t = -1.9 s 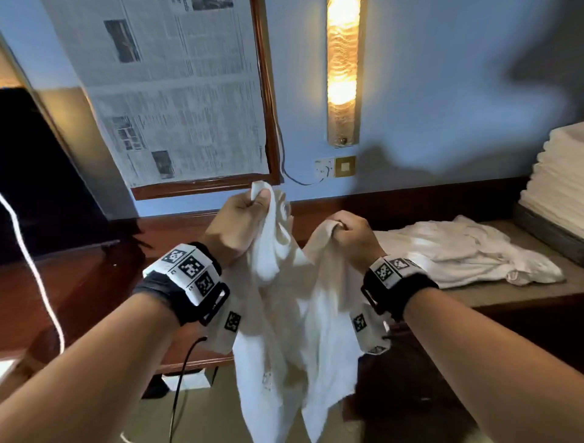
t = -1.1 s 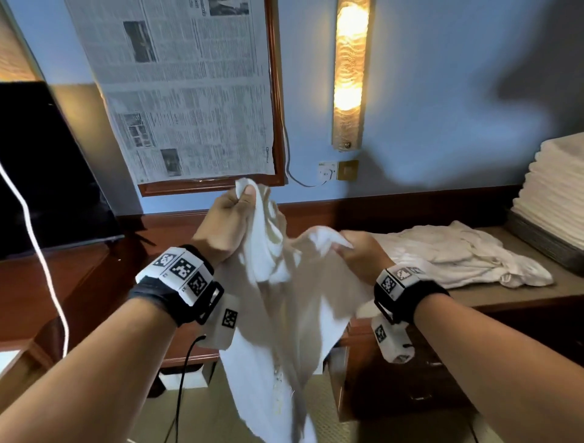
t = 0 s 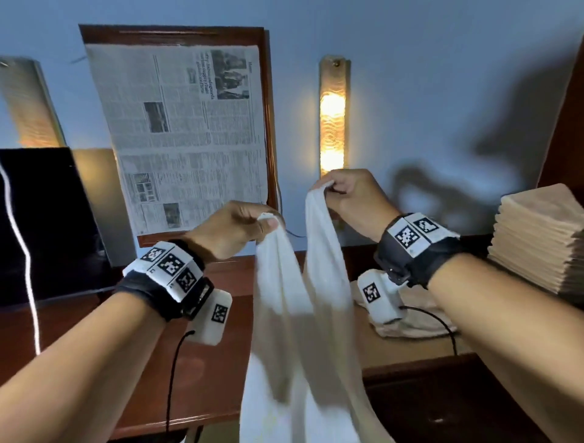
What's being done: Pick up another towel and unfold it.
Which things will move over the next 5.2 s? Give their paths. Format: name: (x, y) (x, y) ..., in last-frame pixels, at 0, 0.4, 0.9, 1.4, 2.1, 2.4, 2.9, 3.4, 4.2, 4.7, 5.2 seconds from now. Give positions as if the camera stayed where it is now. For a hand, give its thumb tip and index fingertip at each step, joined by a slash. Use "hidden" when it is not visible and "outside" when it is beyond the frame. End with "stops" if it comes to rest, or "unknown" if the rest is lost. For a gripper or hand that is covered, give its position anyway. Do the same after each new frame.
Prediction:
white hotel towel: (301, 338) (281, 309) (278, 292) (268, 315) (307, 345) (294, 329) (278, 330) (296, 309) (272, 329) (241, 333) (282, 292)
left hand: (283, 216)/(286, 228) (254, 176)/(256, 179) (261, 164)/(269, 165) (265, 185)/(243, 189) (288, 221)/(286, 239) (243, 204)/(247, 214) (254, 217)/(254, 230) (293, 223)/(283, 235) (242, 216)/(237, 226) (270, 236)/(273, 241) (254, 255)/(254, 260)
right hand: (323, 197)/(312, 196) (284, 173)/(278, 170) (271, 151)/(264, 151) (260, 182)/(257, 187) (298, 231)/(306, 241) (337, 324)/(344, 336) (358, 332)/(355, 335) (297, 242)/(298, 254) (381, 381)/(377, 382) (272, 243)/(278, 250) (272, 169)/(278, 177)

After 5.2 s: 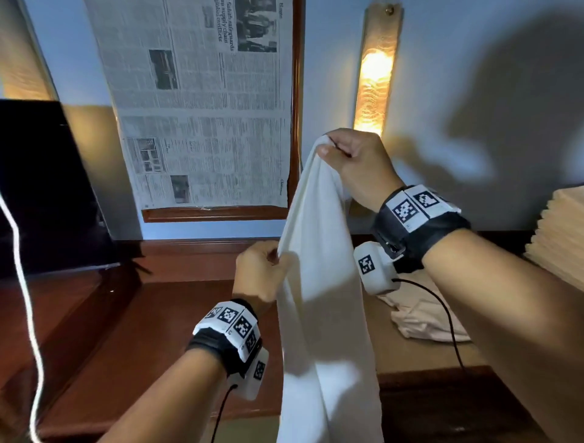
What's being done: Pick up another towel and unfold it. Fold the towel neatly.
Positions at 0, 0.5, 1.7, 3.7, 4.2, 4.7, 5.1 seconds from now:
white hotel towel: (324, 306) (370, 312) (303, 328) (236, 321) (247, 343) (245, 334) (243, 329)
left hand: (287, 253)/(285, 259) (337, 298)/(333, 311) (239, 369)/(235, 378) (136, 249)/(137, 256) (208, 348)/(198, 333) (213, 325)/(203, 314) (208, 347)/(201, 334)
right hand: (323, 144)/(327, 156) (393, 158)/(392, 170) (319, 207)/(314, 204) (340, 254)/(342, 251) (299, 335)/(308, 324) (294, 322)/(303, 311) (293, 341)/(303, 328)

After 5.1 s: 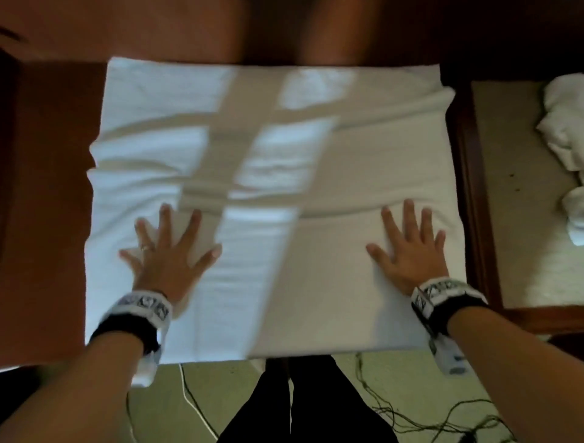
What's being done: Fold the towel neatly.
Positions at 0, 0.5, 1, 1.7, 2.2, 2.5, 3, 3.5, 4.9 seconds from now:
white hotel towel: (274, 210) (270, 216) (267, 212) (273, 231) (277, 261) (280, 285) (283, 219) (282, 189) (281, 227)
left hand: (214, 248)/(193, 210) (217, 278)/(192, 237) (213, 310)/(199, 270) (217, 365)/(201, 306) (148, 371)/(157, 363) (110, 365)/(117, 376) (109, 213)/(102, 235) (178, 219)/(165, 182) (292, 302)/(291, 257)
right hand: (372, 244)/(387, 210) (369, 276)/(385, 242) (369, 301)/(389, 267) (367, 355)/(380, 299) (432, 352)/(422, 343) (452, 343)/(442, 353) (453, 203)/(430, 202) (402, 200)/(400, 173) (315, 271)/(319, 234)

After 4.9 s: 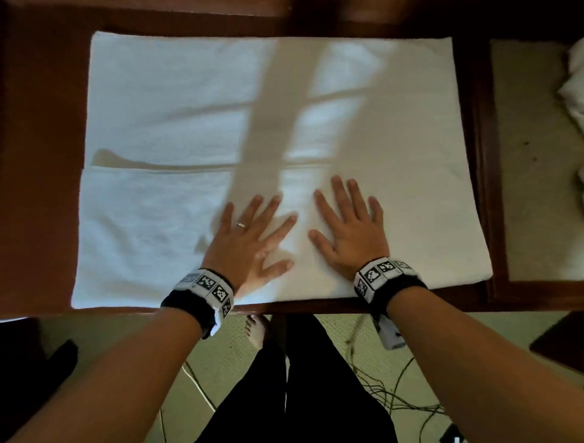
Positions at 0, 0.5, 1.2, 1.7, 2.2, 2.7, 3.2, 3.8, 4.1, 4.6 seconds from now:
white hotel towel: (278, 169) (278, 169) (278, 169) (278, 169) (289, 177) (279, 207) (271, 271) (279, 205) (273, 206) (273, 206)
left hand: (289, 262)/(290, 217) (196, 249)/(180, 210) (209, 261)/(194, 232) (188, 103)/(176, 90) (200, 86)/(193, 72) (182, 106)/(159, 113) (179, 307)/(168, 292) (200, 253)/(212, 217) (204, 265)/(215, 228) (93, 276)/(116, 237)
right hand: (315, 233)/(320, 195) (313, 232)/(318, 193) (344, 266)/(349, 234) (379, 114)/(374, 107) (384, 92)/(381, 73) (404, 109)/(409, 109) (418, 285)/(416, 271) (427, 249)/(408, 218) (450, 271)/(428, 236) (368, 266)/(351, 244)

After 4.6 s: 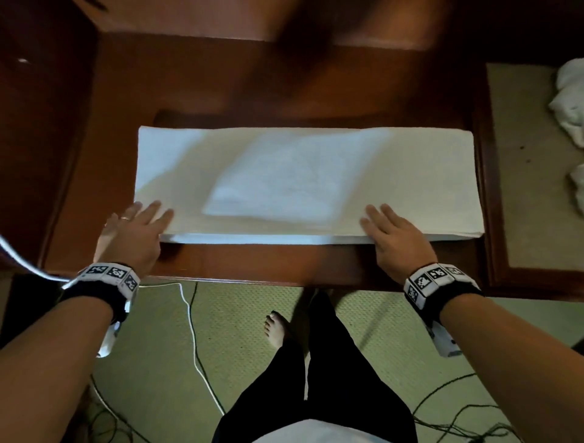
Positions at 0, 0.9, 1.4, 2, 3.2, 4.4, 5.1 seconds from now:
white hotel towel: (308, 185) (308, 185) (308, 185) (293, 177) (371, 151) (378, 156) (380, 162)
left hand: (145, 241)/(165, 212) (270, 198)/(260, 167) (285, 195)/(269, 165) (274, 187)/(256, 158) (287, 213)/(306, 185) (355, 179)/(360, 147) (355, 131)/(347, 106)
right hand: (380, 244)/(365, 227) (305, 205)/(312, 178) (441, 206)/(441, 199) (429, 195)/(435, 194) (354, 244)/(353, 212) (386, 194)/(408, 170) (426, 147)/(441, 127)

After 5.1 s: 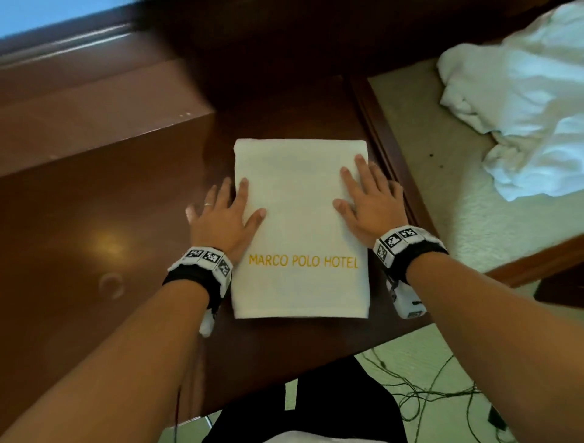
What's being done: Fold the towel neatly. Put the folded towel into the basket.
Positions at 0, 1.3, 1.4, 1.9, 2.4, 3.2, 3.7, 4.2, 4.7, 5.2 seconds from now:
white hotel towel: (301, 228) outside outside outside outside hidden outside outside outside outside
left hand: (262, 211)/(246, 183) outside outside outside outside unknown
right hand: (339, 200)/(347, 170) outside outside outside outside unknown

